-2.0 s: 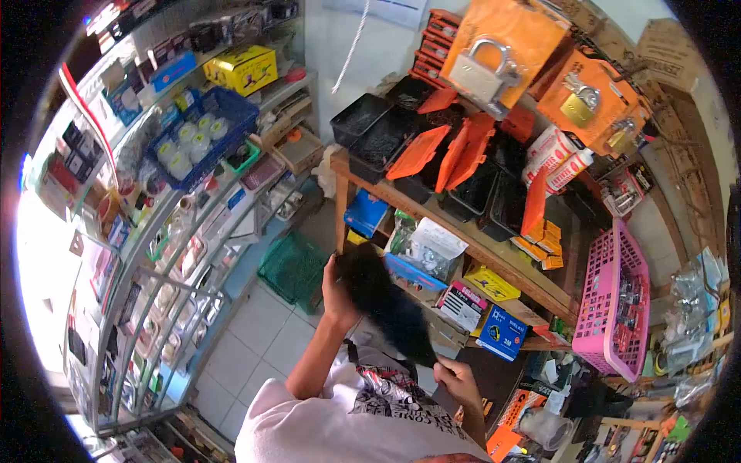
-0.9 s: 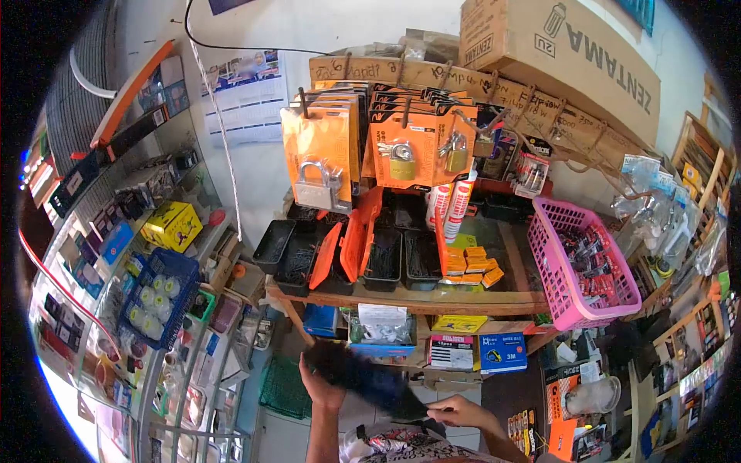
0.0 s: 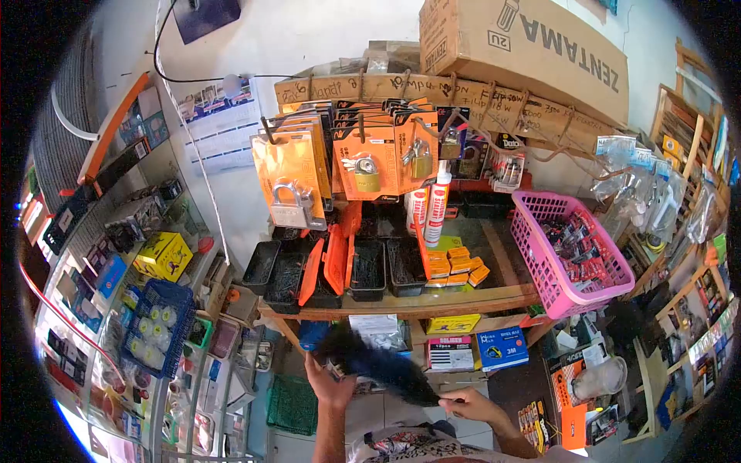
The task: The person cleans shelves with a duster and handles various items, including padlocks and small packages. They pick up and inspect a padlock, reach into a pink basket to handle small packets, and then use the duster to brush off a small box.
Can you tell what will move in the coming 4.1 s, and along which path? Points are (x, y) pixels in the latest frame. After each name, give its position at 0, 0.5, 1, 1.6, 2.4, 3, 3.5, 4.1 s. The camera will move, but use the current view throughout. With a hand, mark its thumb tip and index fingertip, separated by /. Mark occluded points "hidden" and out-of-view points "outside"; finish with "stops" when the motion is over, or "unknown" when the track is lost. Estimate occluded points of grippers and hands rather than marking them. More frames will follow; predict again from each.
black feather duster: (380, 367) (377, 364) (380, 380) (386, 353) (374, 367) (370, 370) (376, 360) (374, 363)
small purple padlock package: (336, 366) (338, 351) (340, 335) hidden hidden hidden hidden hidden
left hand: (304, 350)/(333, 334) (306, 339)/(338, 322) (310, 329)/(341, 314) (310, 324)/(339, 307) (307, 330)/(335, 312) (306, 335)/(330, 319) (306, 334)/(330, 315) (297, 328)/(329, 310)

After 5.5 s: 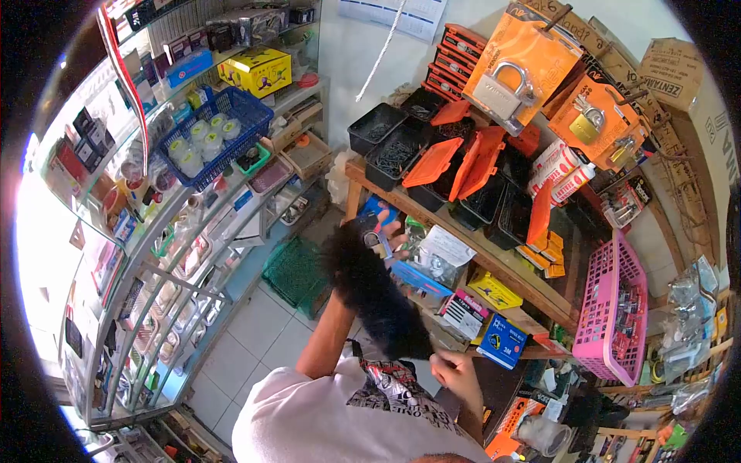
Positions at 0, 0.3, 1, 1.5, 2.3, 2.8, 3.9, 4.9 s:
black feather duster: (377, 296) (402, 281) (399, 283) (398, 277) (333, 294) (335, 287) (361, 295) (401, 311)
small purple padlock package: (370, 234) (360, 241) hidden hidden hidden hidden (327, 211) (418, 258)
left hand: (347, 223)/(384, 212) (338, 218)/(381, 206) (354, 223)/(395, 217) (351, 238)/(389, 229) (252, 244)/(292, 221) (261, 245)/(309, 215) (299, 223)/(341, 213) (381, 231)/(425, 235)
right hand: (433, 358)/(428, 362) (435, 353)/(436, 366) (430, 355)/(434, 370) (426, 350)/(429, 363) (399, 350)/(407, 360) (396, 347)/(406, 357) (425, 353)/(426, 363) (435, 372)/(434, 359)

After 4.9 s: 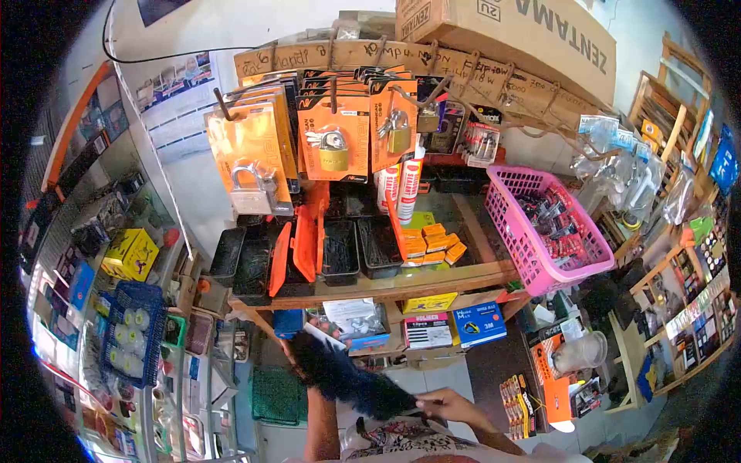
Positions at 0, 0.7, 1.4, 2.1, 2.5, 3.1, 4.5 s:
black feather duster: (352, 382) (337, 391) (331, 396) (336, 389) (353, 380) (388, 348) (453, 332)
small purple padlock package: (322, 341) (291, 359) (291, 367) (309, 348) (320, 336) (340, 345) (423, 323)
left hand: (281, 341)/(312, 322) (255, 366)/(279, 341) (257, 376)/(280, 349) (263, 358)/(282, 338) (280, 341)/(310, 315) (306, 336)/(336, 307) (399, 298)/(436, 281)
right hand: (418, 406)/(411, 396) (408, 406)/(413, 411) (402, 408)/(391, 400) (406, 406)/(397, 398) (423, 401)/(414, 394) (451, 395)/(440, 385) (499, 392)/(491, 383)

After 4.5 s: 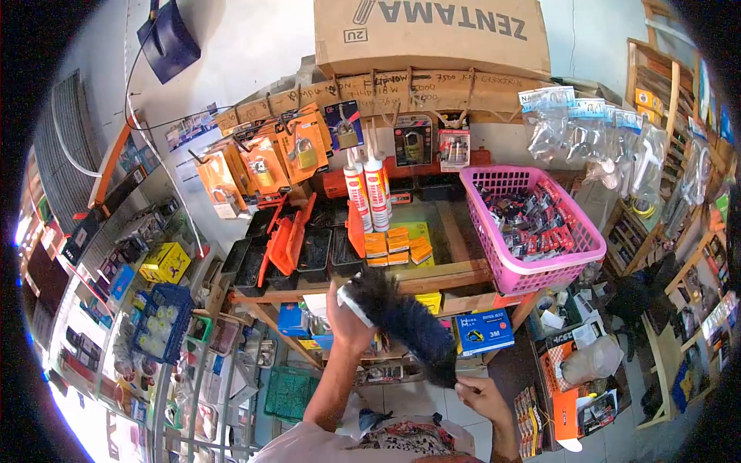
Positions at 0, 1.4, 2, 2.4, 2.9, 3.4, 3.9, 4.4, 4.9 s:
black feather duster: (408, 325) (422, 348) (432, 340) (408, 363) (412, 347) (413, 335) (415, 333) (398, 333) (455, 238)
small purple padlock package: (354, 306) (387, 301) (381, 315) (392, 313) hidden hidden hidden hidden (378, 361)
left hand: (331, 281)/(368, 270) (363, 291)/(400, 282) (366, 295)/(402, 285) (393, 318)/(389, 304) (373, 304)/(390, 288) (397, 330)/(418, 319) (390, 334)/(407, 327) (386, 344)/(403, 334) (359, 345)/(377, 345)
right hand: (455, 391)/(450, 382) (465, 402)/(466, 406) (471, 400)/(474, 410) (468, 404)/(463, 401) (459, 403)/(457, 394) (453, 394)/(449, 399) (454, 392)/(456, 402) (450, 388)/(449, 394) (470, 297)/(474, 273)

